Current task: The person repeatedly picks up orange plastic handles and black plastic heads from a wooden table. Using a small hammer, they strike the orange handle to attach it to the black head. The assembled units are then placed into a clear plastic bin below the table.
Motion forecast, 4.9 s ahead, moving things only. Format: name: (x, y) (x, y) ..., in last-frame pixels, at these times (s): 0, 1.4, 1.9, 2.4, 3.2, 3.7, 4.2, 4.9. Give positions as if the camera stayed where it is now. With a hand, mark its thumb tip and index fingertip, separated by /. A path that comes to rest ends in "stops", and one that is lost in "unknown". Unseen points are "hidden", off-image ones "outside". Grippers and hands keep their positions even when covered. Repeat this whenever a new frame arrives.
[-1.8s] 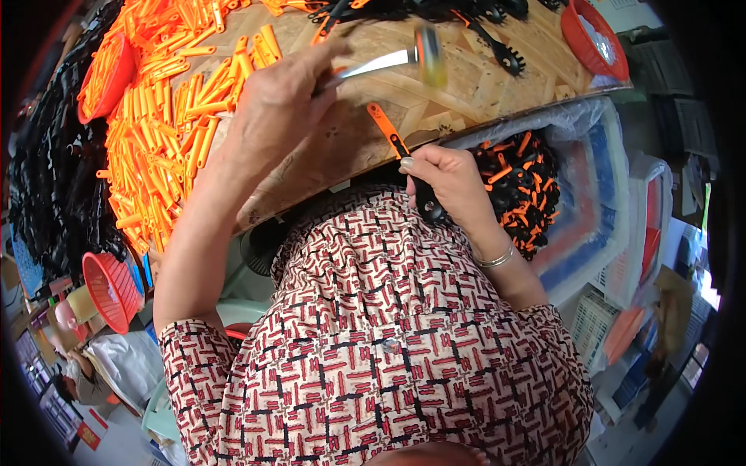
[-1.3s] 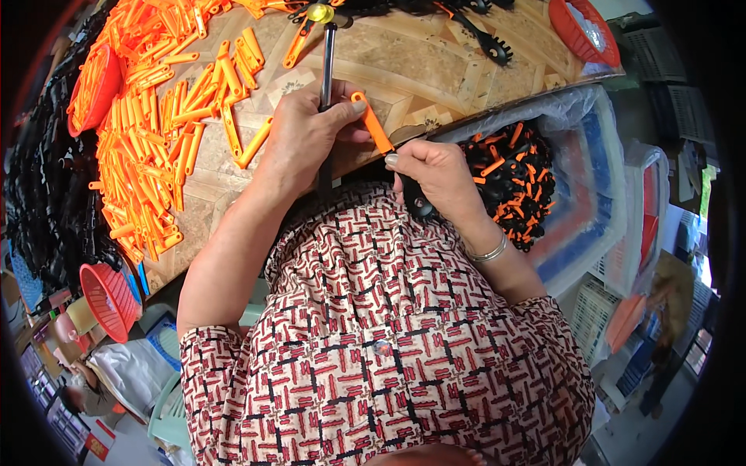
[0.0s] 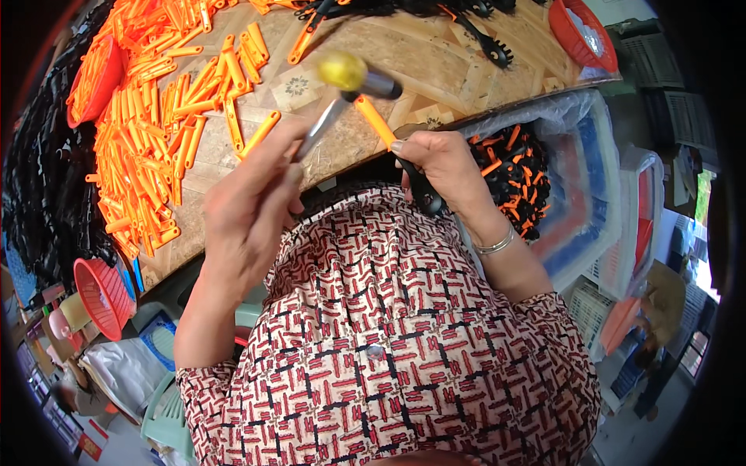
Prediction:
small mallet with yellow and black head: (319, 128) (182, 80) (267, 26) (298, 52) (370, 82) (338, 71) (358, 140) (349, 143)
black pasta server with orange handle: hidden outside (421, 151) (416, 154) (404, 156) (403, 148) (405, 144) (407, 141)
orange plastic handle cover: hidden hidden (285, 39) (299, 86) (386, 123) (378, 121) (378, 115) (378, 109)
left hand: (292, 170)/(301, 121) (198, 88)/(195, 88) (271, 56)/(251, 48) (303, 73)/(291, 59) (384, 107)/(373, 98) (350, 111)/(346, 89) (331, 169)/(348, 137) (327, 173)/(342, 138)
right hand: (395, 143)/(401, 166) (327, 18)/(324, 12) (423, 159)/(425, 156) (419, 162)/(414, 167) (399, 155)/(399, 174) (397, 143)/(405, 168) (401, 135)/(405, 158) (401, 127)/(405, 153)

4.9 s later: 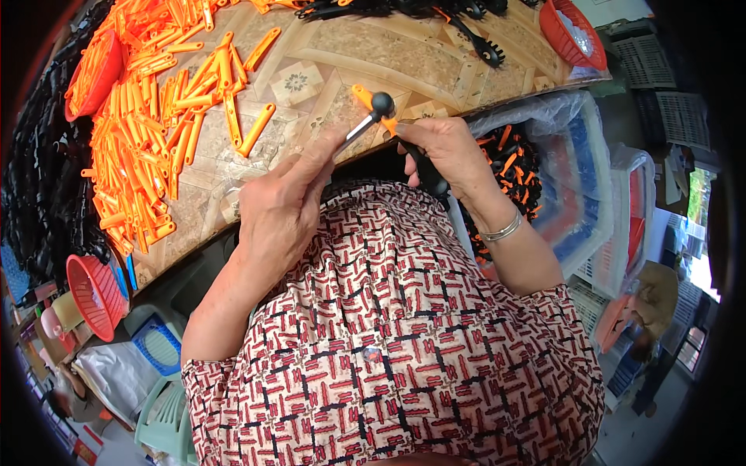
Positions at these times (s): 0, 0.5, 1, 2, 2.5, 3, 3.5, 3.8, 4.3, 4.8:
small mallet with yellow and black head: (347, 140) (354, 121) (330, 106) (216, 127) (221, 57) (156, 80) (237, 25) (227, 31) (314, 86) (314, 56)
black pasta server with orange handle: hidden hidden hidden hidden hidden outside (429, 87) (419, 114) (427, 146) (392, 149)
orange plastic handle cover: (375, 108) (391, 111) (388, 114) hidden hidden hidden hidden hidden hidden hidden
orange plastic handle cover: hidden hidden hidden hidden hidden hidden hidden hidden (301, 93) (339, 99)
left hand: (325, 169)/(341, 134) (337, 157)/(351, 110) (314, 146)/(332, 97) (230, 141)/(230, 140) (234, 73)/(224, 75) (169, 99)/(159, 93) (241, 36)/(247, 27) (239, 52)/(246, 32) (301, 95)/(307, 77) (337, 87)/(333, 78)
right hand: (397, 125)/(401, 151) (407, 131)/(408, 154) (404, 137)/(402, 154) outside outside outside (433, 93)/(431, 79) (429, 123)/(419, 99) (427, 159)/(431, 142) (387, 163)/(384, 173)

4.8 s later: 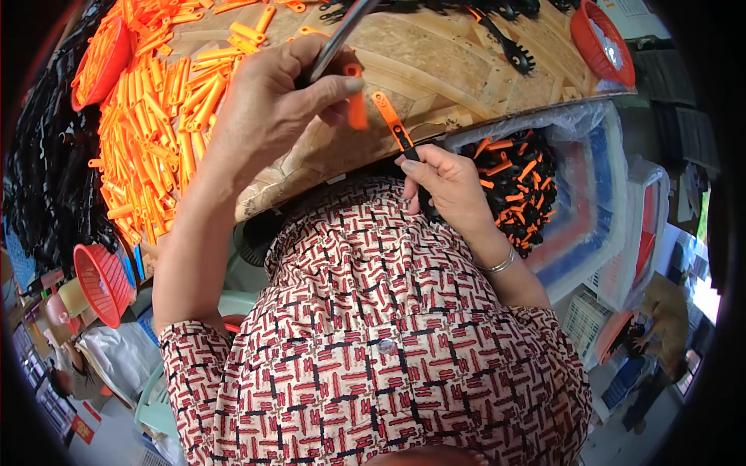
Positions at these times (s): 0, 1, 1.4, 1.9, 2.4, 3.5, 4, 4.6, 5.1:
small mallet with yellow and black head: (330, 49) (338, 123) (360, 132) (319, 115) (259, 119) (273, 129) (196, 102) (285, 92) (346, 107)
black pasta server with orange handle: (409, 149) (408, 153) (410, 153) (460, 161) hidden hidden hidden hidden hidden
black pasta server with orange handle: hidden hidden hidden hidden hidden (401, 68) (436, 96) (416, 161) (402, 153)
orange plastic handle cover: (356, 97) (388, 119) (391, 118) (434, 134) hidden hidden hidden hidden hidden
orange plastic handle cover: hidden hidden hidden hidden hidden (283, 99) (283, 99) (288, 104) (378, 121)
left hand: (354, 84)/(350, 73) (336, 144)/(344, 101) (321, 163)/(353, 129) (292, 154)/(302, 113) (256, 152)/(253, 123) (274, 141)/(264, 129) (207, 115)/(199, 109) (283, 104)/(282, 79) (376, 113)/(363, 104)
right hand: (404, 163)/(400, 173) (406, 144)/(404, 174) (407, 144)/(403, 168) (457, 157)/(456, 177) outside (412, 78)/(401, 53) (437, 109)/(442, 107) (417, 170)/(415, 173) (395, 157)/(396, 172)

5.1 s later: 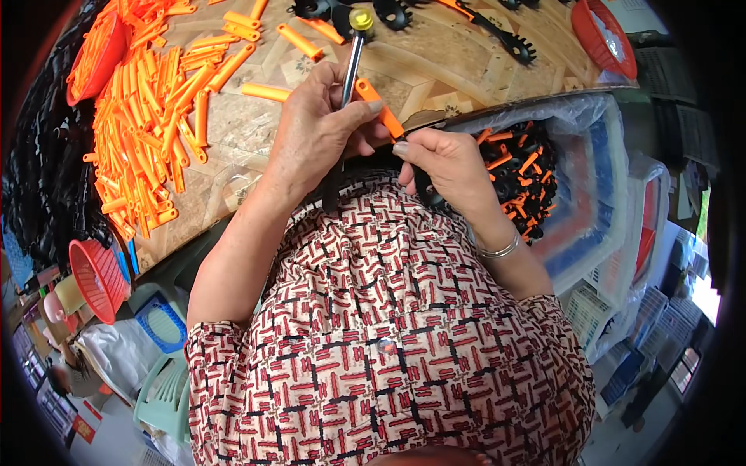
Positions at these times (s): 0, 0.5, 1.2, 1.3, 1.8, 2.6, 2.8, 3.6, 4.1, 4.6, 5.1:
small mallet with yellow and black head: (347, 93) (347, 97) (337, 117) (313, 111) (293, 98) (235, 78) (286, 41) (391, 98) (414, 104) (327, 68) (402, 104)
black pasta server with orange handle: (404, 142) (404, 149) (403, 139) (404, 139) (464, 147) hidden hidden hidden hidden hidden hidden
black pasta server with orange handle: (488, 26) (488, 26) (488, 26) (488, 26) (488, 26) (465, 108) (431, 132) (423, 139) (429, 141) stops
orange plastic handle cover: (380, 108) (380, 116) (380, 110) (379, 108) (438, 121) hidden hidden hidden hidden hidden hidden
orange plastic handle cover: (300, 41) (300, 41) (300, 41) (300, 41) (300, 41) (300, 41) (300, 41) (401, 112) (412, 118) (410, 101) (411, 103)
left hand: (378, 100)/(365, 91) (379, 107)/(363, 94) (318, 149)/(324, 107) (308, 148)/(315, 97) (275, 125)/(286, 93) (254, 93)/(251, 77) (293, 63)/(286, 51) (391, 116)/(392, 100) (409, 120)/(406, 106) (350, 95)/(352, 70) (350, 143)/(401, 102)
right hand: (397, 146)/(397, 161) (396, 147)/(395, 160) (397, 130)/(402, 160) (397, 131)/(400, 158) (461, 143)/(463, 160) (468, 119)/(475, 124) (431, 142)/(436, 148) (419, 146)/(419, 159) (420, 138)/(420, 162) (426, 126)/(426, 158) (421, 129)/(418, 152)

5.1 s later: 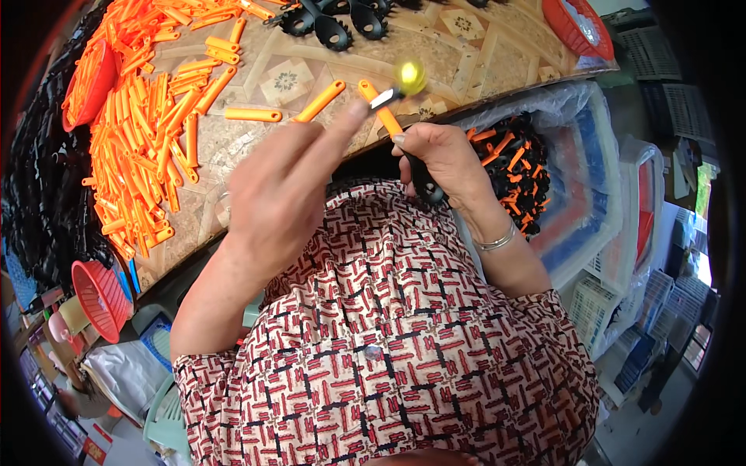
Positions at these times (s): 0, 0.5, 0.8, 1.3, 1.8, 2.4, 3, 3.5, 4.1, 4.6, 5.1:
small mallet with yellow and black head: (365, 110) (331, 114) (300, 123) (218, 115) (294, 89) (257, 138) (172, 32) (187, 11) (241, 42) (215, 135) (273, 74)
black pasta server with orange handle: (403, 143) (426, 145) hidden hidden hidden hidden hidden hidden hidden hidden hidden
black pasta server with orange handle: hidden outside outside outside outside (431, 81) (401, 74) (396, 77) outside (394, 68) (378, 152)
orange plastic handle cover: (381, 110) (400, 118) hidden hidden hidden hidden hidden hidden hidden hidden hidden
orange plastic handle cover: (321, 101) (321, 101) (321, 103) (340, 92) (340, 92) hidden hidden hidden hidden hidden hidden
left hand: (321, 152)/(361, 108) (294, 152)/(322, 107) (300, 150)/(300, 116) (231, 125)/(218, 111) (281, 106)/(292, 87) (274, 140)/(262, 126) (177, 37)/(172, 31) (190, 14)/(179, 5) (253, 47)/(277, 31) (211, 124)/(238, 92) (273, 71)/(286, 58)
right hand: (396, 133)/(395, 156) (426, 141)/(426, 161) (555, 108)/(562, 106) outside outside/(437, 4) (452, 97)/(447, 93) (424, 87)/(421, 88) (418, 92)/(413, 92) outside (410, 76)/(407, 86) (386, 157)/(381, 163)

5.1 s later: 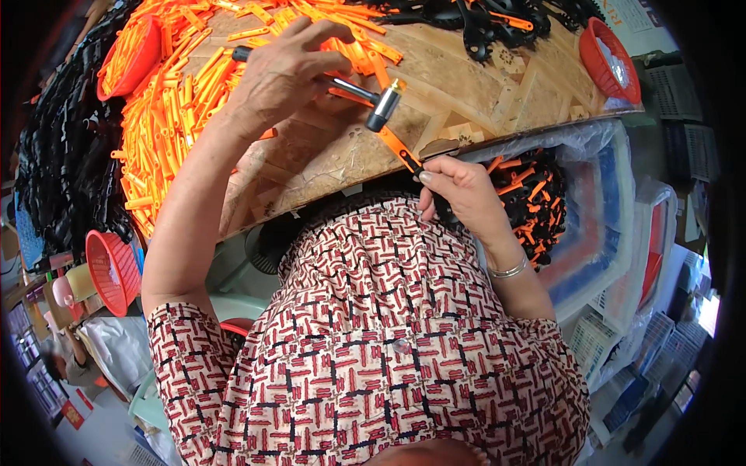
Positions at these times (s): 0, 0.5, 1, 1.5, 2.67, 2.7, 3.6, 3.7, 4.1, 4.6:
small mallet with yellow and black head: (326, 80) (380, 136) (385, 139) (394, 130) (315, 149) (327, 152) (276, 118) (276, 112) (258, 99) (363, 101)
orange plastic handle cover: (350, 96) (393, 150) (394, 154) (389, 152) (386, 145) (388, 145) hidden hidden hidden hidden
left hand: (326, 77)/(341, 67) (383, 152)/(389, 137) (394, 154)/(396, 139) (399, 153)/(394, 135) (303, 175)/(335, 139) (301, 171)/(333, 136) (287, 135)/(282, 111) (299, 131)/(294, 105) (286, 103)/(282, 77) (355, 109)/(357, 96)
right hand: (422, 176)/(416, 181) (409, 173)/(406, 182) (407, 167)/(407, 184) (408, 158)/(409, 186) (402, 166)/(400, 188) (402, 166)/(400, 188) (405, 48)/(411, 43) (411, 50)/(423, 46) (350, 84)/(335, 60) (519, 19)/(515, 10)

